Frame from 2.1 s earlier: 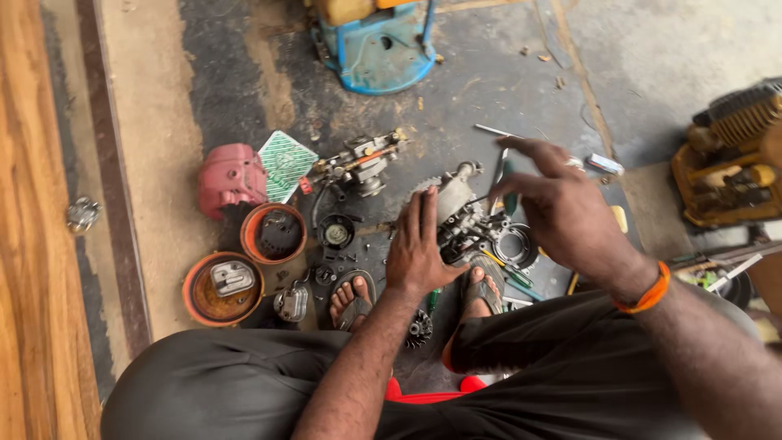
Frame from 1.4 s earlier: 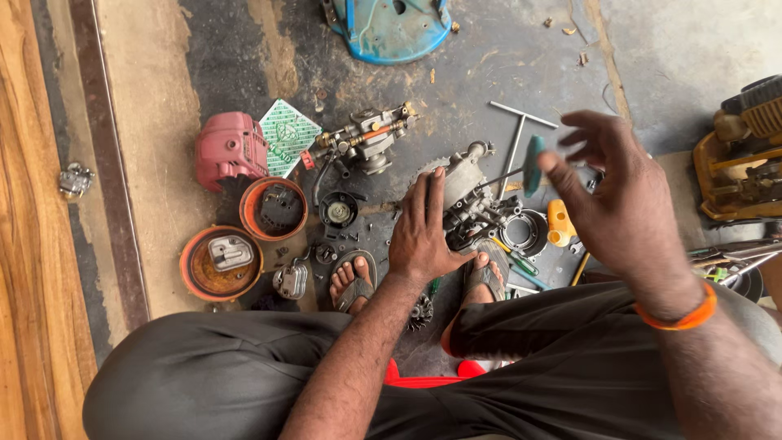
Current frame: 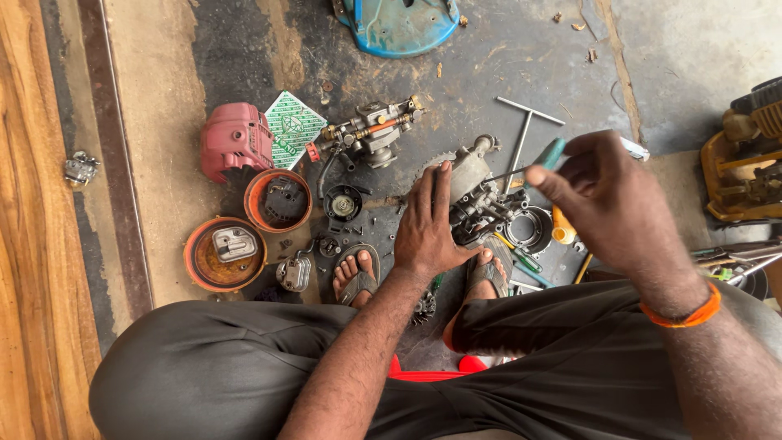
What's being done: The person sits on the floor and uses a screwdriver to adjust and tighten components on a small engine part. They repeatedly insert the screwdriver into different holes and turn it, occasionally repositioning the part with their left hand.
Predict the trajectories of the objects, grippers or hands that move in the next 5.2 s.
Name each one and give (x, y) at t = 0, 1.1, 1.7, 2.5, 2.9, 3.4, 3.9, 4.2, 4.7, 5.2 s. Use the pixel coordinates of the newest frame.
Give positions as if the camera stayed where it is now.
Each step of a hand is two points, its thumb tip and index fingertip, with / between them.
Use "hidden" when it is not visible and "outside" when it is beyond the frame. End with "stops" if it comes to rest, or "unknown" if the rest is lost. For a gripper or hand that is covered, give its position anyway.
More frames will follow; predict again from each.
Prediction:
teal T-handle screwdriver: (544, 161) (543, 177) (562, 184) (542, 200) (534, 166) (528, 149) (544, 159) (527, 154) (526, 166) (532, 158)
small grey metal engine block: (470, 192) (474, 186) (476, 188) (478, 186) (468, 172) (466, 160) stops
left hand: (486, 248)/(442, 166) (483, 243)/(440, 162) (491, 246)/(448, 161) (487, 244)/(450, 160) (486, 227)/(434, 148) (483, 216)/(431, 124) (479, 224)/(426, 135) (486, 223)/(433, 134) stops
right hand: (537, 180)/(571, 153) (543, 192)/(554, 171) (560, 193)/(570, 180) (533, 208)/(547, 174) (491, 151)/(545, 168) (497, 155)/(540, 153) (506, 173)/(533, 126) (521, 176)/(535, 154) (545, 183)/(523, 186) (539, 177)/(529, 156)

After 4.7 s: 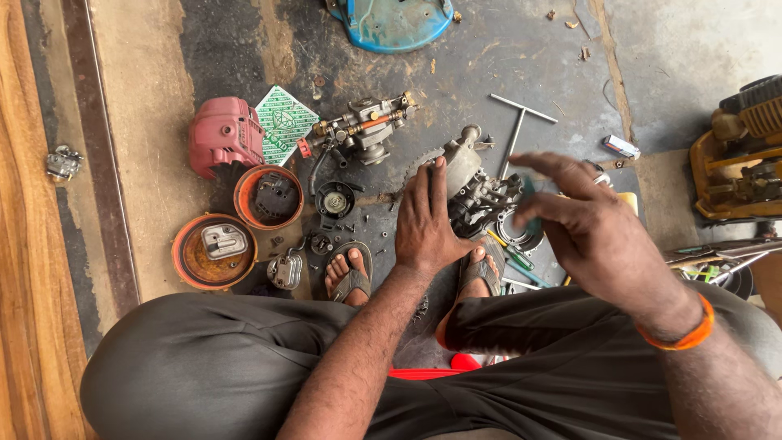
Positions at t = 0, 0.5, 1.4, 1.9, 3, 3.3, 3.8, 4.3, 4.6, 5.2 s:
teal T-handle screwdriver: (523, 202) (528, 193) (534, 199) (546, 190) (548, 167) (494, 217) (502, 166) (546, 147) (547, 153) (525, 176)
small grey metal engine block: (469, 185) (469, 184) (468, 185) (470, 180) (449, 176) (447, 172) (443, 180) (449, 182) (450, 187) (450, 189)
left hand: (483, 242)/(436, 162) (484, 242)/(435, 163) (486, 237)/(435, 162) (485, 235)/(433, 155) (462, 233)/(407, 146) (459, 233)/(404, 153) (461, 236)/(404, 152) (466, 240)/(409, 158) (466, 243)/(411, 164) (466, 247)/(413, 165)
right hand: (540, 217)/(521, 220) (535, 211)/(526, 191) (542, 199)/(542, 173) (557, 198)/(539, 155) (532, 198)/(555, 144) (518, 221)/(502, 197) (514, 193)/(517, 169) (549, 169)/(562, 159) (551, 174)/(562, 167) (490, 177)/(541, 182)

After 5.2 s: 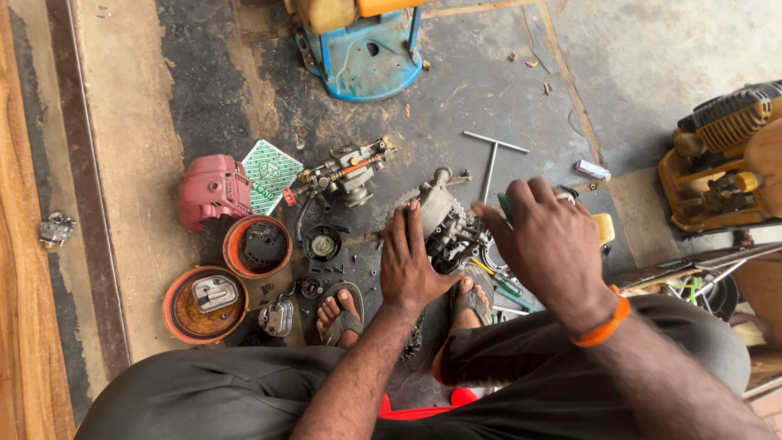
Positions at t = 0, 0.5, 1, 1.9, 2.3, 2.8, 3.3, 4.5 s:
teal T-handle screwdriver: (505, 209) (503, 205) (496, 233) (501, 207) (514, 213) (514, 222) (511, 223) (519, 211)
left hand: (464, 272)/(411, 205) (463, 274)/(412, 199) (449, 268)/(420, 185) (453, 267)/(401, 200) (455, 271)/(407, 199) (460, 272)/(410, 203) stops
right hand: (476, 212)/(518, 213) (500, 206)/(514, 205) (502, 229)/(495, 214) (494, 249)/(501, 230) (529, 231)/(514, 232) (517, 228)/(503, 225) (506, 244)/(499, 233) (527, 238)/(545, 195)

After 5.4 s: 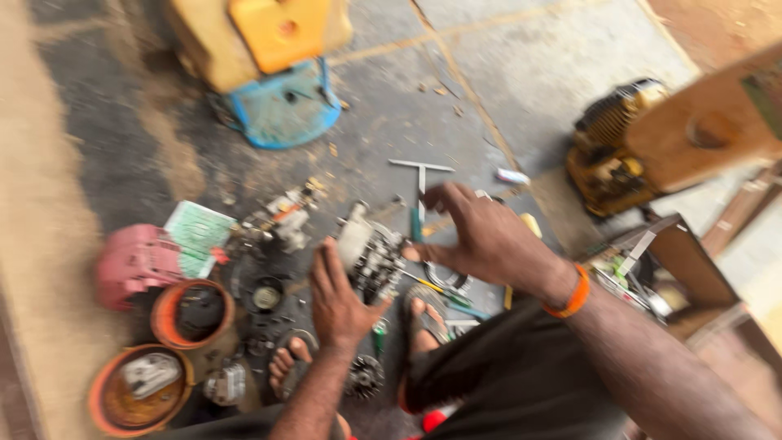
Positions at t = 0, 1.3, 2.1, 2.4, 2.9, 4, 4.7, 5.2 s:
teal T-handle screwdriver: (415, 230) (418, 245) (414, 248) (416, 242) (406, 253) (417, 247) (415, 242) (409, 246)
right hand: (418, 253)/(429, 205) (427, 246)/(433, 211) (422, 230)/(411, 211) (409, 259)/(415, 223) (405, 262)/(394, 248) (417, 230)/(413, 215) (423, 262)/(409, 233) (419, 257)/(399, 247)

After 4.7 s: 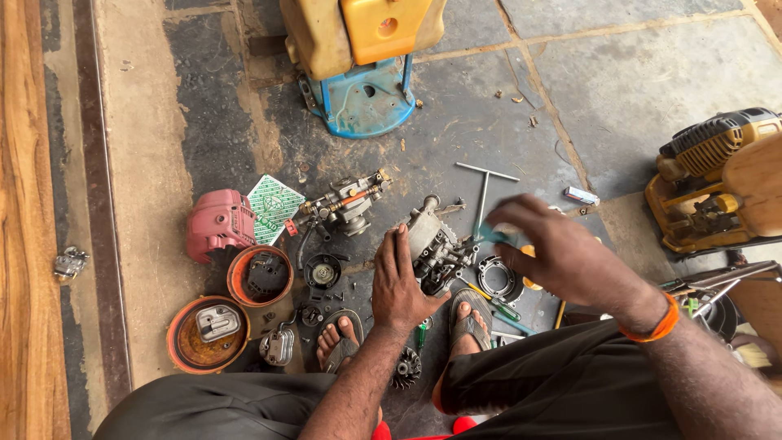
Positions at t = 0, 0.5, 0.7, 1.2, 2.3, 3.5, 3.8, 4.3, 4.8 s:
right hand: (498, 256)/(487, 226) (496, 251)/(478, 237) (504, 224)/(495, 206) (503, 233)/(513, 211) (498, 252)/(502, 215) (508, 256)/(489, 233) (513, 230)/(516, 202) (509, 261)/(484, 235) (501, 245)/(525, 220)

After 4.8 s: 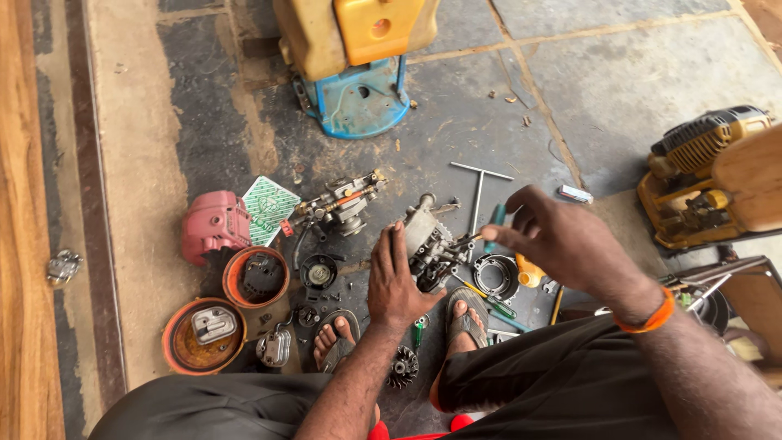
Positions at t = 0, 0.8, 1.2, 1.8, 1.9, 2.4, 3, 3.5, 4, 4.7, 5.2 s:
right hand: (487, 233)/(511, 210) (487, 243)/(490, 221) (484, 237)/(519, 216) (494, 227)/(522, 200) (495, 241)/(522, 220) (502, 242)/(515, 207) (500, 234)/(483, 220) (502, 214)/(486, 203) (504, 219)/(501, 196) (502, 231)/(484, 219) (501, 252)/(481, 228)

